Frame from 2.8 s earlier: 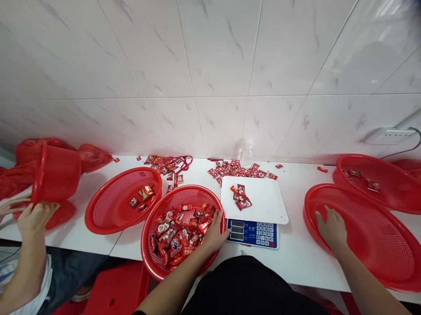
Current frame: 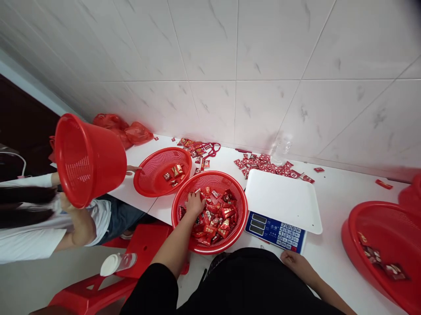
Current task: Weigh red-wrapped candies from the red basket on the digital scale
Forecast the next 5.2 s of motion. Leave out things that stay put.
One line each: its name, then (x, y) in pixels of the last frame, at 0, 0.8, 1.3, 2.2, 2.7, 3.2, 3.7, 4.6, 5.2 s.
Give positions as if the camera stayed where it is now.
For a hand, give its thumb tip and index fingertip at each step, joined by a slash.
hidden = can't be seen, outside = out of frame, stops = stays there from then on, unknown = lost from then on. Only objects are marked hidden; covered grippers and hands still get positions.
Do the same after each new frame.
bunch of red-wrapped candies: hidden hidden (217, 192) (217, 175) (265, 187) (267, 190) (273, 199) stops
left hand: (205, 199)/(200, 191) (222, 198)/(221, 192) (220, 196)/(216, 195) (226, 179)/(223, 179) (268, 181)/(265, 179) (264, 186)/(261, 184) (247, 186)/(247, 183) (221, 187)/(220, 187) (263, 195)/(265, 192)
right hand: (283, 258)/(284, 265) (282, 255)/(284, 263) (281, 253)/(283, 261) (281, 253)/(282, 260) (280, 250)/(281, 256) (281, 249)/(281, 255) (281, 250)/(282, 257) (281, 253)/(282, 260) (281, 250)/(282, 255)

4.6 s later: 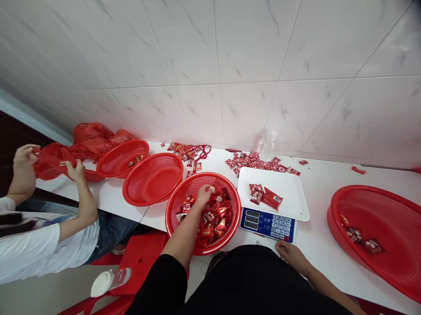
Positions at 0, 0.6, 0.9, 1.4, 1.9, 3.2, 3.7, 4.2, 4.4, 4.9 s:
bunch of red-wrapped candies: (264, 196) (264, 196) (263, 192) (262, 190) (262, 191) (177, 184) (156, 187) stops
left hand: (213, 188)/(213, 188) (254, 192)/(256, 189) (253, 196)/(256, 196) (257, 199)/(257, 185) (275, 205)/(270, 187) (174, 174)/(179, 174) (167, 174)/(171, 176) (202, 208)/(197, 199) (203, 207)/(199, 199) (210, 200)/(208, 191)

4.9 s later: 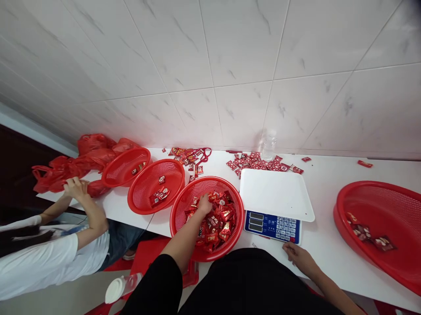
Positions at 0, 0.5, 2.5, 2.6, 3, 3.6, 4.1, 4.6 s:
large red candy packet: hidden hidden hidden (226, 198) (229, 194) (262, 191) stops
red candy packet: hidden hidden hidden hidden (219, 184) (248, 181) stops
left hand: (213, 204)/(211, 195) (222, 200)/(219, 198) (230, 209)/(225, 198) (228, 205)/(225, 198) (226, 187)/(224, 183) (225, 192)/(220, 186) (230, 201)/(223, 193) (226, 196)/(222, 196)

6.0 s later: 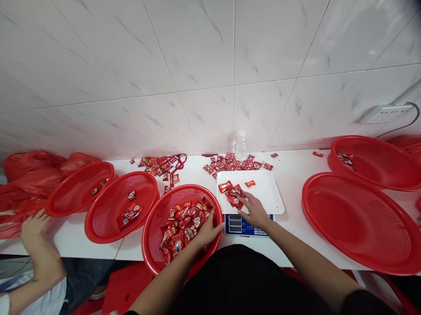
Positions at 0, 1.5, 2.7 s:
small orange-red candy: (250, 184) (250, 184) (242, 189)
red and white candy packet: (236, 200) (328, 195) (323, 216)
right hand: (239, 211)/(237, 198) (317, 194)/(328, 193) (238, 189)/(238, 185)

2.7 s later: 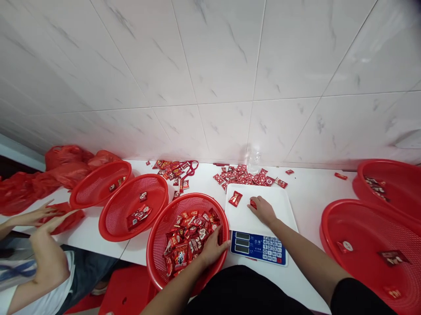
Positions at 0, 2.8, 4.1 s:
left hand: (228, 242)/(223, 225) (214, 224)/(210, 214) unknown
right hand: (249, 204)/(249, 199) (224, 250)/(222, 243) (222, 263)/(222, 263)

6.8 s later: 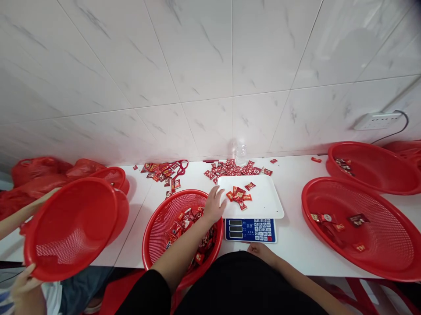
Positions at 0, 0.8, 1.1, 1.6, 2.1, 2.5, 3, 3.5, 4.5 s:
handful of small red candies: (237, 196) (238, 193) (234, 188) (223, 211) (220, 233) (222, 230) (220, 228) (221, 228) (210, 240)
small orange-red candy: (242, 206) (242, 206) (242, 206) (242, 206) (235, 199) (233, 202) (226, 203) (226, 206) hidden
left hand: (227, 200)/(225, 190) (246, 198)/(247, 194) (239, 186)/(241, 184) (222, 206)/(225, 206) (217, 224)/(223, 223) (219, 220)/(226, 222) (218, 218)/(225, 219) (218, 219)/(225, 220) (211, 222)/(217, 225)
right hand: (248, 253)/(250, 257) (252, 254)/(254, 257) (252, 227)/(251, 231) (244, 193)/(246, 182) (233, 201)/(230, 197) (230, 206)/(228, 199) (236, 196)/(237, 199) (226, 206)/(226, 204) (207, 238)/(201, 230)

